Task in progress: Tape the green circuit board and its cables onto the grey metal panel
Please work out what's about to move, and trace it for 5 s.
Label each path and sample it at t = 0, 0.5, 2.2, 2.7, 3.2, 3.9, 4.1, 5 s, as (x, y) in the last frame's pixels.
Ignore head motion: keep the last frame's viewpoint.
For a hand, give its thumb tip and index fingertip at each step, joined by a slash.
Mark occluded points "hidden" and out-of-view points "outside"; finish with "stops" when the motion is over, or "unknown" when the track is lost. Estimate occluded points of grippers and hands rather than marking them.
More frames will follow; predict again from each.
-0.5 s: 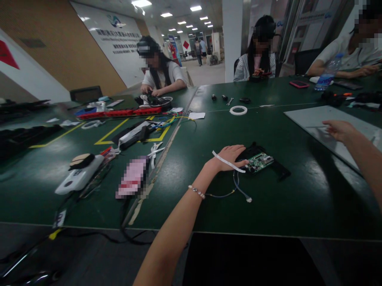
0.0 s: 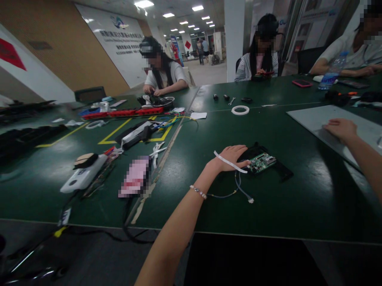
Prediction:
white tape strip: (380, 141) (380, 141) (380, 141) hidden hidden (238, 145) (239, 144) (235, 139)

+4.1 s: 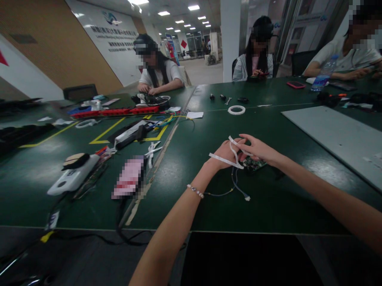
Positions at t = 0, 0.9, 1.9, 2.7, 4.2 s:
grey metal panel: (341, 141) (341, 141) (341, 141) (341, 141) (349, 140)
white tape strip: (235, 143) (231, 139) (232, 138) (237, 140) (244, 149)
left hand: (242, 157)/(248, 142) (248, 154)/(254, 139) (246, 154)/(245, 128) (249, 157)/(251, 130) (256, 174)/(253, 139)
right hand: (238, 145)/(240, 135) (240, 150)/(232, 146) (239, 151)/(239, 151) (237, 154)/(242, 162) (309, 137)/(315, 136)

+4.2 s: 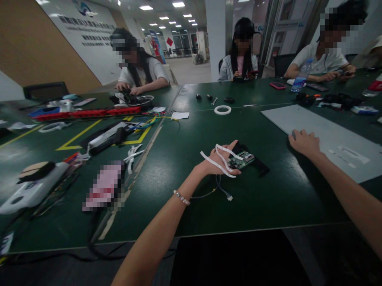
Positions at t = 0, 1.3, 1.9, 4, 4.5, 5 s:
green circuit board with black bracket and cables: (242, 160) (235, 150) (230, 150) (242, 143) (234, 143) (231, 146)
grey metal panel: (322, 138) (271, 144) (260, 145) (256, 148) (248, 147) (245, 150)
long white tape strip: (217, 165) (204, 158) (203, 158) (186, 148) (183, 147) (178, 155)
white tape strip: (223, 159) (208, 149) (208, 151) (187, 141) (185, 140) (182, 149)
white tape strip: (229, 151) (217, 137) (215, 140) (187, 133) (185, 134) (182, 144)
left hand: (241, 175)/(237, 140) (234, 160)/(230, 117) (228, 160)/(223, 122) (200, 138)/(191, 128) (197, 136)/(191, 131) (195, 145)/(190, 139)
right hand: (290, 136)/(295, 135) (258, 156)/(250, 145) (254, 162)/(247, 145) unknown

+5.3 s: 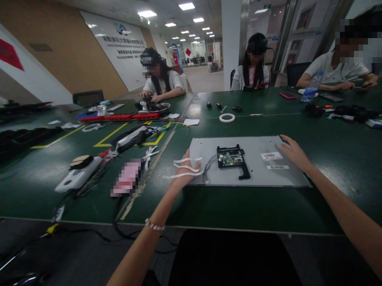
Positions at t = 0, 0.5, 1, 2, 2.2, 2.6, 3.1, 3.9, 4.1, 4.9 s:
green circuit board with black bracket and cables: (230, 159) (228, 159) (228, 159) (228, 159) (228, 159) (230, 157) (237, 155) (236, 154) (238, 151) (238, 151)
long white tape strip: (181, 175) (196, 151) (197, 155) (196, 155) (196, 155) (195, 154) (199, 157) (208, 162) (211, 165) (212, 164)
white tape strip: (187, 167) (200, 145) (201, 150) (201, 150) (201, 149) (202, 150) (204, 152) (213, 157) (216, 159) (216, 158)
white tape strip: (187, 160) (202, 138) (205, 143) (205, 143) (206, 143) (208, 144) (210, 145) (219, 150) (222, 151) (246, 139)
left hand: (200, 164)/(196, 151) (213, 142)/(208, 132) (214, 148)/(215, 142) (214, 148)/(213, 137) (216, 148)/(214, 137) (217, 152)/(217, 139) (221, 155)/(220, 140) (229, 165)/(228, 142) (231, 164)/(230, 142) (229, 155)/(227, 140)
right hand: (279, 147)/(281, 136) (274, 151)/(274, 139) (269, 156)/(267, 144) (269, 155)/(267, 141) (252, 159)/(250, 136) (241, 166)/(238, 136) (246, 163)/(245, 140) (246, 164)/(243, 142) (246, 153)/(242, 139) (253, 145)/(253, 142)

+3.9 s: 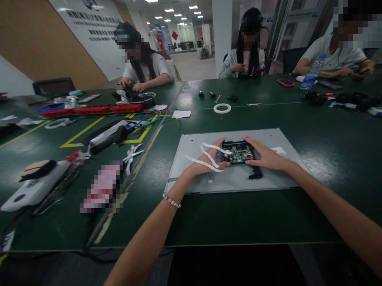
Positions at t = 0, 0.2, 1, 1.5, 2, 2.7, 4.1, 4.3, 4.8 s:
long white tape strip: (204, 163) (207, 166) (208, 165) (225, 154) (227, 154) (227, 155) (227, 155) (227, 155) (214, 143)
white tape strip: (209, 156) (213, 159) (213, 157) (232, 147) (232, 148) (232, 148) (232, 149) (232, 149) (218, 135)
white tape strip: (216, 148) (220, 149) (247, 133) (249, 142) (249, 143) (250, 144) (253, 142) (252, 141) (248, 135)
left hand: (228, 165)/(226, 138) (231, 164)/(230, 138) (228, 153)/(226, 135) (243, 142)/(245, 136) (244, 145)/(245, 142) (243, 147)/(244, 141) (243, 148)/(244, 141) (243, 148)/(243, 140) (236, 131)/(240, 123)
right hand: (248, 163)/(243, 137) (249, 151)/(244, 134) (257, 141)/(257, 137) (254, 144)/(254, 142) (254, 151)/(251, 148) (256, 147)/(253, 149) (259, 145)/(253, 145) (259, 144)/(254, 143) (260, 140)/(259, 138)

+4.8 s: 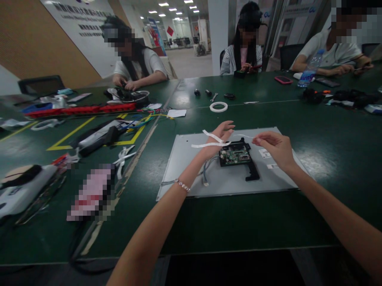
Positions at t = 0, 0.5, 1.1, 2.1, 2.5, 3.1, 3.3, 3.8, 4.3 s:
long white tape strip: (209, 145) (192, 151) (185, 164) (197, 167) (199, 172) (199, 176) (199, 177) (199, 173) (221, 191)
white tape strip: (214, 137) (198, 141) (191, 156) (200, 158) (203, 162) (206, 164) (206, 164) (245, 148) (259, 167)
white tape strip: (245, 137) (233, 141) (212, 155) (213, 162) (209, 157) stops
left hand: (232, 132)/(237, 124) (217, 134)/(221, 132) (204, 148)/(209, 143) (211, 157)/(215, 154) (216, 154)/(219, 151) (218, 154)/(221, 151) (218, 154)/(221, 150) (214, 153)/(221, 148) (243, 177)/(255, 172)
right hand: (257, 141)/(256, 139) (244, 148)/(238, 147) (223, 165)/(219, 165) (224, 175)/(218, 173) (218, 171)/(216, 166) (219, 173)/(219, 168) (219, 174)/(220, 172) (258, 150)/(259, 154) (264, 165)/(266, 168)

